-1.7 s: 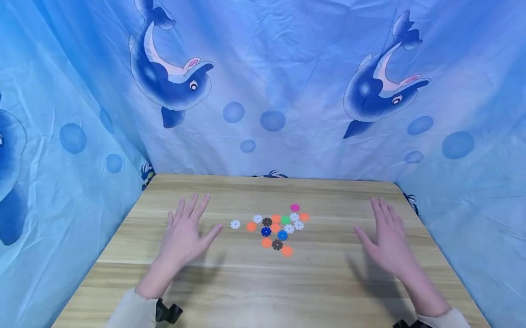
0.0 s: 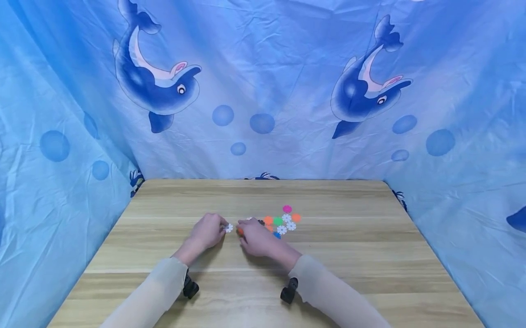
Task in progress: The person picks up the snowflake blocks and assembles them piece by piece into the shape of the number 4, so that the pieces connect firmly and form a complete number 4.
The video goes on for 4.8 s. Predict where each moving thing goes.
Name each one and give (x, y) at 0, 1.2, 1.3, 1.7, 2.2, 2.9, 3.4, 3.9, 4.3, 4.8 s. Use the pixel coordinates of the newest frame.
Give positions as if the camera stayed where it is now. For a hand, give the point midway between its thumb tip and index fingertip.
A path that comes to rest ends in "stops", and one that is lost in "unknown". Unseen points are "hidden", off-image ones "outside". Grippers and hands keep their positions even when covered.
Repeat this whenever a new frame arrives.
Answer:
white snowflake block: (228, 228) (229, 224) (229, 223) (240, 216) (253, 212) (256, 213) (253, 210) stops
orange snowflake block: (241, 231) (247, 235) (248, 231) (271, 207) (264, 210) (263, 213) (263, 209) (260, 211) stops
left hand: (221, 231) (225, 227) (227, 226) (237, 218) (250, 214) stops
right hand: (232, 236) (239, 236) (240, 233) (263, 210) (262, 214) (261, 221) (269, 206) (285, 207) (287, 218) (286, 231)

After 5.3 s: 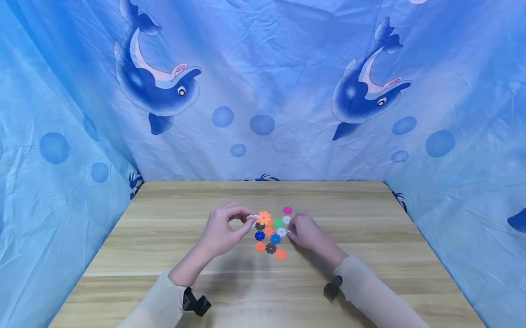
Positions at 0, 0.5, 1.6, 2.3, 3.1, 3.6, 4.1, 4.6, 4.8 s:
white snowflake block: (254, 217) (256, 215) (263, 210) stops
orange snowflake block: (264, 218) (267, 217) (274, 212) stops
white snowflake block: (290, 232) (294, 225) (287, 209) stops
left hand: (252, 220) (255, 220) (262, 214) (262, 216) (266, 216) (269, 213) (265, 214) stops
right hand: (284, 234) (290, 227) (284, 210) (284, 212) (286, 215) (287, 213) (293, 206) (293, 214) (292, 216)

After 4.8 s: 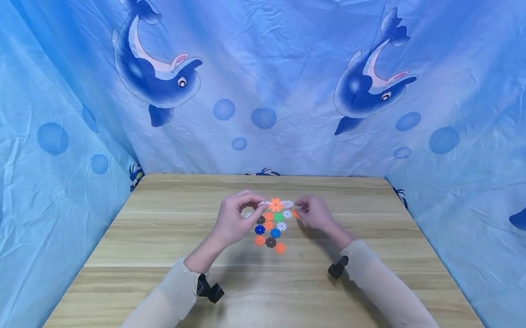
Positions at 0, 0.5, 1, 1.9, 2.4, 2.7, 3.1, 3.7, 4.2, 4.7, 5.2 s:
white snowflake block: (265, 203) (266, 205) (267, 205) (263, 203) (261, 201) (262, 202) (263, 204) (264, 202) (253, 201) stops
orange snowflake block: (276, 205) (276, 207) (277, 207) (275, 205) (272, 203) (273, 204) (273, 206) (275, 204) (264, 202) stops
white snowflake block: (288, 204) (288, 206) (288, 207) (286, 204) (284, 203) (284, 203) (284, 205) (285, 202) (274, 200) stops
orange snowflake block: (295, 214) (296, 214) (298, 214) (302, 208) (298, 202) (293, 204) (293, 207) (294, 203) (284, 200) stops
left hand: (264, 207) (265, 209) (266, 209) (263, 207) (261, 205) (262, 206) (262, 207) (263, 206) (252, 204) stops
right hand: (292, 210) (290, 215) (291, 218) (297, 208) (294, 200) (290, 203) (289, 205) (288, 200) (294, 197) (288, 207) (287, 215)

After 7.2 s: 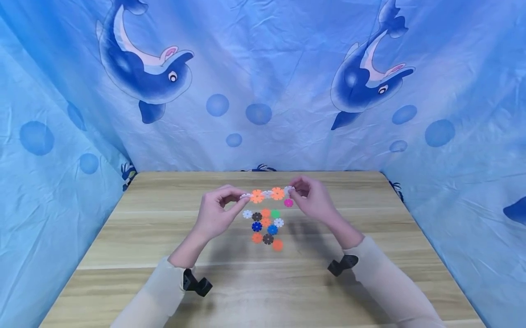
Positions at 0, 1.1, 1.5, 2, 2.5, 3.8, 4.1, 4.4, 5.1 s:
right hand: (284, 190) (285, 194) (287, 196) (286, 198) (287, 196) (287, 196) (285, 201) (282, 207) (278, 218)

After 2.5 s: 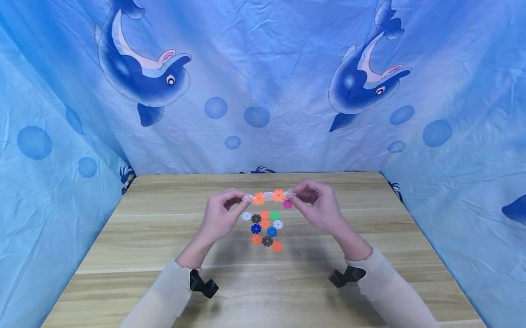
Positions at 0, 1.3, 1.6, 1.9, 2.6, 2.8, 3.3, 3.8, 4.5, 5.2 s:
orange snowflake block: (277, 247) (277, 247) (277, 247) (277, 247) (277, 247) (277, 247) (277, 245) (278, 244) (291, 207) (300, 195)
right hand: (285, 198) (286, 198) (284, 203) (281, 209) (277, 221) (274, 226) (269, 246) (271, 247) (287, 207) (298, 191)

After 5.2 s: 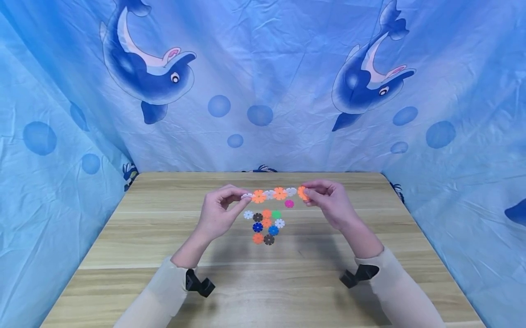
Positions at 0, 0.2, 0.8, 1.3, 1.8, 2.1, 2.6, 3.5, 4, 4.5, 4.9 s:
orange snowflake block: (259, 196) (260, 196) (261, 199) (262, 201) (259, 199) (256, 204) (255, 206) (250, 206) (253, 201) (261, 196) (258, 194)
white snowflake block: (270, 194) (269, 195) (272, 197) (272, 199) (269, 196) (267, 200) (266, 203) (262, 204) (263, 200) (272, 194) (269, 193)
orange snowflake block: (280, 193) (280, 194) (282, 197) (282, 199) (279, 196) (277, 199) (276, 202) (272, 204) (273, 199) (282, 195) (280, 194)
white snowflake block: (291, 191) (291, 191) (292, 195) (292, 198) (290, 195) (287, 199) (285, 200) (282, 203) (284, 198) (292, 194) (290, 194)
orange snowflake block: (303, 193) (302, 193) (301, 196) (301, 200) (300, 197) (297, 200) (294, 200) (291, 202) (292, 199) (301, 196) (300, 194)
left hand: (245, 199) (246, 199) (249, 202) (250, 203) (253, 198) (266, 203) (266, 204) (263, 207) (262, 200) (249, 199) (246, 197)
right hand: (300, 190) (300, 191) (298, 193) (297, 197) (296, 195) (293, 197) (291, 197) (287, 200) (289, 196) (296, 192) (298, 187)

